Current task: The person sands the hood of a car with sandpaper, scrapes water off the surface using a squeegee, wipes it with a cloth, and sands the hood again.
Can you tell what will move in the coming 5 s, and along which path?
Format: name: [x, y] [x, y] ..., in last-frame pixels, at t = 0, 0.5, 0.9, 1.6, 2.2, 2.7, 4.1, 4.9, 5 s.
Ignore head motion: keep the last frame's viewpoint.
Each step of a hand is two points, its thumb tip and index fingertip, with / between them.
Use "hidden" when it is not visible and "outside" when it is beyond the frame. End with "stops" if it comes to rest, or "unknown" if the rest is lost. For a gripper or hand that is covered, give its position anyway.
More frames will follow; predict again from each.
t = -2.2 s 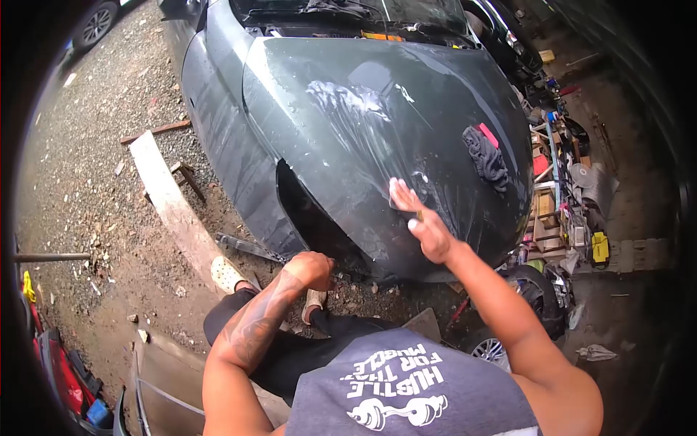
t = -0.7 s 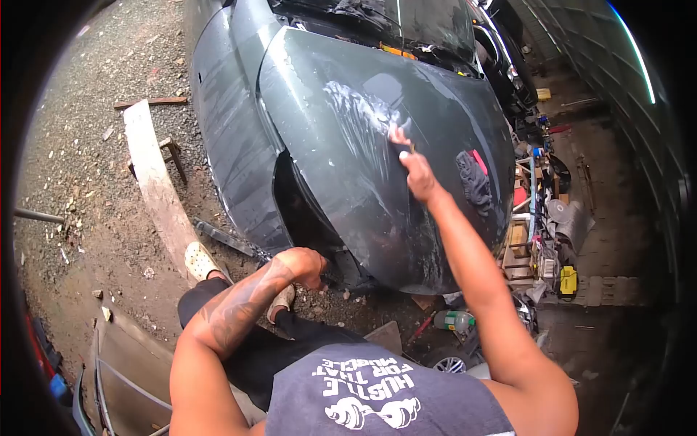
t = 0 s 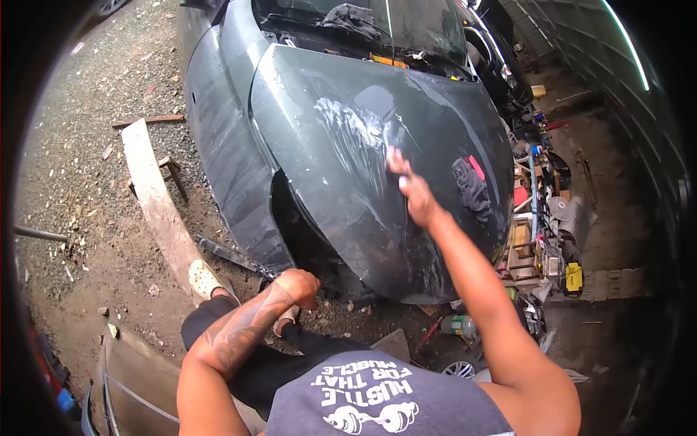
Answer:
black sandpaper on a yellow block: [396, 169] [393, 141] [398, 142] [403, 196] [390, 126] [395, 154] [399, 118] [394, 132] [402, 165]
left hand: [315, 308]/[308, 293] [317, 309]/[308, 293] [316, 308]/[308, 289] [317, 307]/[310, 290] [320, 307]/[313, 292] [321, 309]/[312, 293] [316, 316]/[308, 297] [331, 308]/[336, 272] [328, 308]/[333, 271]
right hand: [403, 182]/[388, 158] [399, 158]/[384, 138] [402, 160]/[387, 142] [408, 203]/[397, 174] [392, 142]/[384, 120] [397, 167]/[391, 139] [406, 135]/[395, 112] [398, 145]/[389, 118] [402, 171]/[392, 139]

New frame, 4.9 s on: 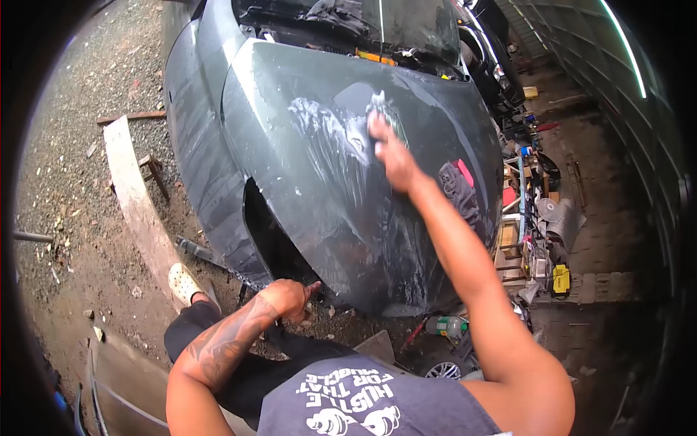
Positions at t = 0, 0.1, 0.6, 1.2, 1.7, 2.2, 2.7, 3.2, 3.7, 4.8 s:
black sandpaper on a yellow block: [377, 135] [384, 172] [368, 121] [374, 176] [379, 125] [337, 277] [269, 320] [280, 325] [290, 320] [264, 324]
pink squeegee: [465, 173] [465, 173] [465, 173] [465, 173] [465, 173] [465, 173] [456, 158] [392, 112] [406, 264] [444, 331]
left hand: [309, 321]/[314, 282] [305, 320]/[311, 281] [303, 322]/[308, 287] [301, 321]/[296, 301] [317, 335]/[324, 313] [322, 278]/[316, 279] [257, 317]/[256, 319] [269, 318]/[266, 322] [286, 313]/[280, 315] [271, 329]/[263, 315]
right hand: [380, 150]/[372, 120] [383, 178]/[373, 143] [368, 147]/[364, 116] [380, 183]/[370, 150] [375, 142]/[365, 126] [412, 240]/[397, 220] [452, 147]/[458, 137] [393, 115]/[383, 103] [416, 261]/[404, 257] [452, 338]/[456, 323]

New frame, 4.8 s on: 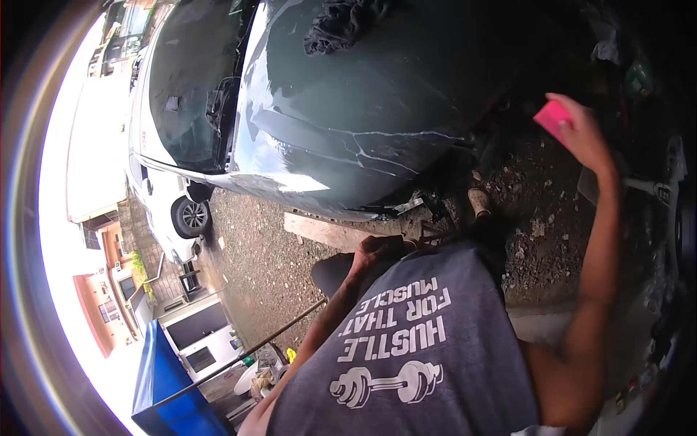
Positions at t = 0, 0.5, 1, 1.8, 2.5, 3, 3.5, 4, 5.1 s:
black sandpaper on a yellow block: [384, 246] [402, 241] [312, 241] [306, 162] [305, 148] [302, 137] [284, 118] [296, 120] [287, 122]
pink squeegee: [553, 118] [489, 55] [451, 20] outside stops
left hand: [388, 247]/[385, 239] [393, 247]/[390, 245] [302, 244]/[312, 228] [294, 173]/[305, 153] [403, 237]/[403, 244] [389, 240]/[397, 232] [402, 230]/[406, 223] [420, 219]/[425, 213] [435, 232]/[434, 223]
right hand: [568, 120]/[551, 93] [513, 50]/[511, 36] outside [296, 151]/[302, 148] [320, 157]/[298, 145] [310, 147]/[294, 130] [291, 127]/[274, 114] [303, 130]/[286, 114] [296, 130]/[280, 118]

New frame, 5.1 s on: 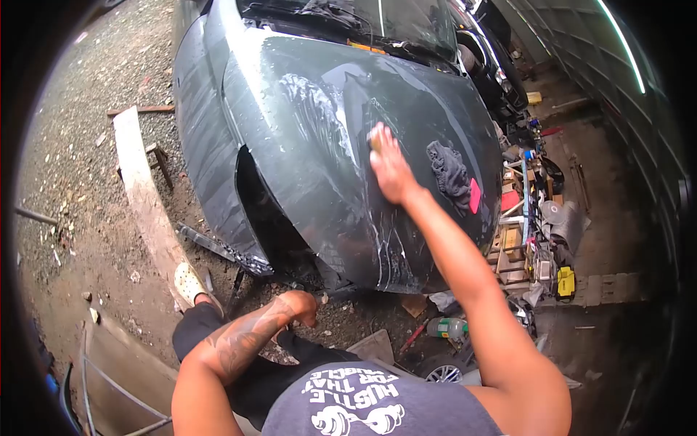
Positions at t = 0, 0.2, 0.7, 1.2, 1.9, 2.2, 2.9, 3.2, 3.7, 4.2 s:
black sandpaper on a yellow block: [378, 143] [379, 186] [387, 197] [386, 146] [390, 165] [391, 140] [376, 125] [375, 132] [376, 131] [383, 164]
left hand: [311, 324]/[305, 313] [314, 323]/[309, 312] [309, 329]/[304, 319] [319, 328]/[314, 318] [319, 324]/[316, 313] [319, 322]/[317, 314] [323, 327]/[319, 318] [316, 324]/[313, 316] [315, 323]/[310, 315] [323, 328]/[318, 318]
right hand: [373, 157]/[377, 130] [377, 200]/[376, 169] [383, 210]/[380, 179] [381, 158]/[379, 132] [390, 179]/[387, 150] [391, 155]/[388, 126] [372, 138]/[376, 110] [374, 146]/[371, 119] [371, 141]/[376, 115] [382, 180]/[380, 148]

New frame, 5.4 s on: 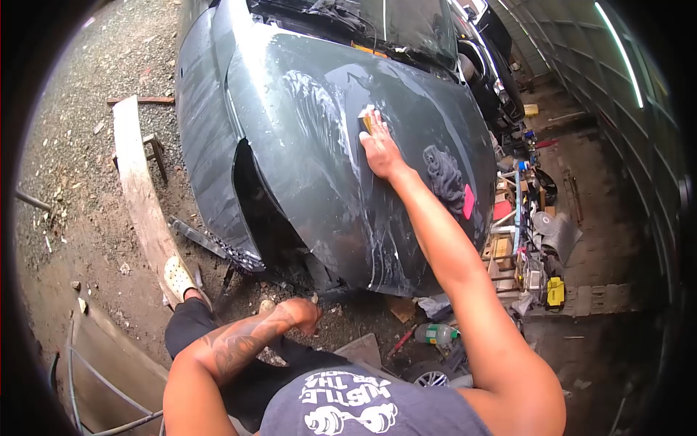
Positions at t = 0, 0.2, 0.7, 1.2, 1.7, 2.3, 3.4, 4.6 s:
black sandpaper on a yellow block: [368, 124] [373, 189] [373, 171] [382, 138] [387, 122] [386, 159] [332, 151] [316, 102]
right hand: [362, 137]/[364, 113] [372, 200]/[368, 170] [374, 183]/[375, 149] [381, 151]/[377, 127] [385, 134]/[383, 115] [387, 172]/[383, 141] [323, 166]/[333, 126] [312, 112]/[312, 93]

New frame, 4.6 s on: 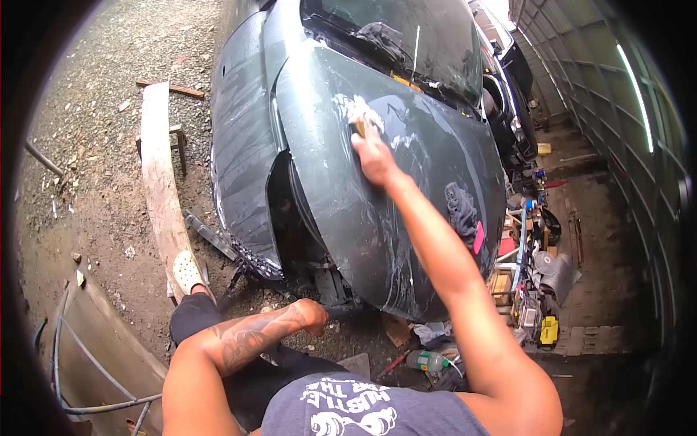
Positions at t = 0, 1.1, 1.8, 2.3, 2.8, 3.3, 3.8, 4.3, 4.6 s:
black sandpaper on a yellow block: [359, 129] [385, 208] [382, 188] [392, 232] [398, 240] [399, 211] [383, 159] [373, 167] [362, 168]
right hand: [355, 138]/[356, 119] [384, 219]/[384, 187] [376, 202]/[381, 169] [384, 246]/[390, 209] [393, 257]/[395, 225] [397, 224]/[397, 192] [374, 175]/[384, 145] [366, 182]/[373, 149] [355, 182]/[365, 147]

